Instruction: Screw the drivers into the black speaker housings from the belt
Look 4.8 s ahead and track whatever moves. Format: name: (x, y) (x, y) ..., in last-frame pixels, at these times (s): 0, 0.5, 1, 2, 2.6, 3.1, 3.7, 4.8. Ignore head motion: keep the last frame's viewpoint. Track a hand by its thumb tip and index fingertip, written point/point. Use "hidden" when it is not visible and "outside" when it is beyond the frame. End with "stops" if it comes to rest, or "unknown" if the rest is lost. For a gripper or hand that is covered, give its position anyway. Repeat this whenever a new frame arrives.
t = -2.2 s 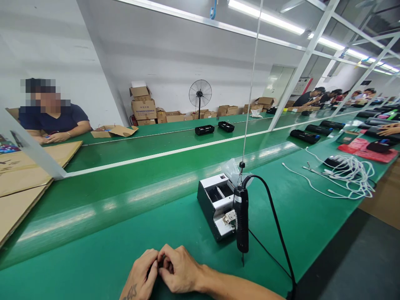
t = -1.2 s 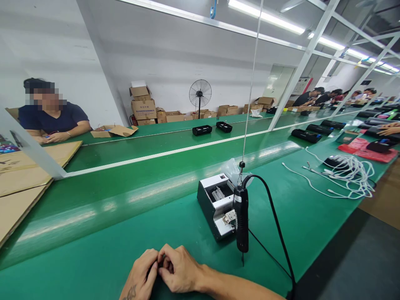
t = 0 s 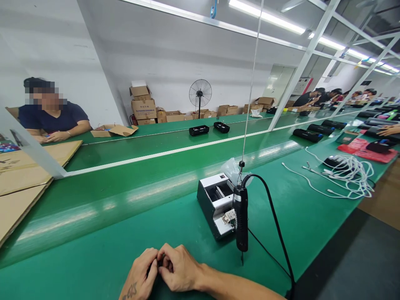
right hand: (162, 271)/(157, 263) (162, 271)/(156, 263) (161, 272)/(154, 261) (162, 272)/(155, 262) (161, 273)/(152, 258) (162, 274)/(151, 255) stops

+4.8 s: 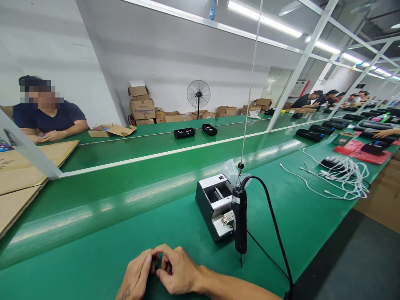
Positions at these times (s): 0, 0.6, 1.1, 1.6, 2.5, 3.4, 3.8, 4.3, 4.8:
left hand: (153, 256)/(156, 271) (152, 255)/(153, 273) (152, 255)/(155, 271) (152, 255)/(159, 263) (152, 257)/(155, 271) stops
right hand: (160, 276)/(148, 256) (160, 277)/(147, 255) (160, 277)/(146, 256) (160, 278)/(146, 258) (160, 279)/(148, 259) (160, 279)/(150, 261) (160, 279)/(151, 262) (160, 277)/(152, 264) (160, 277)/(153, 265)

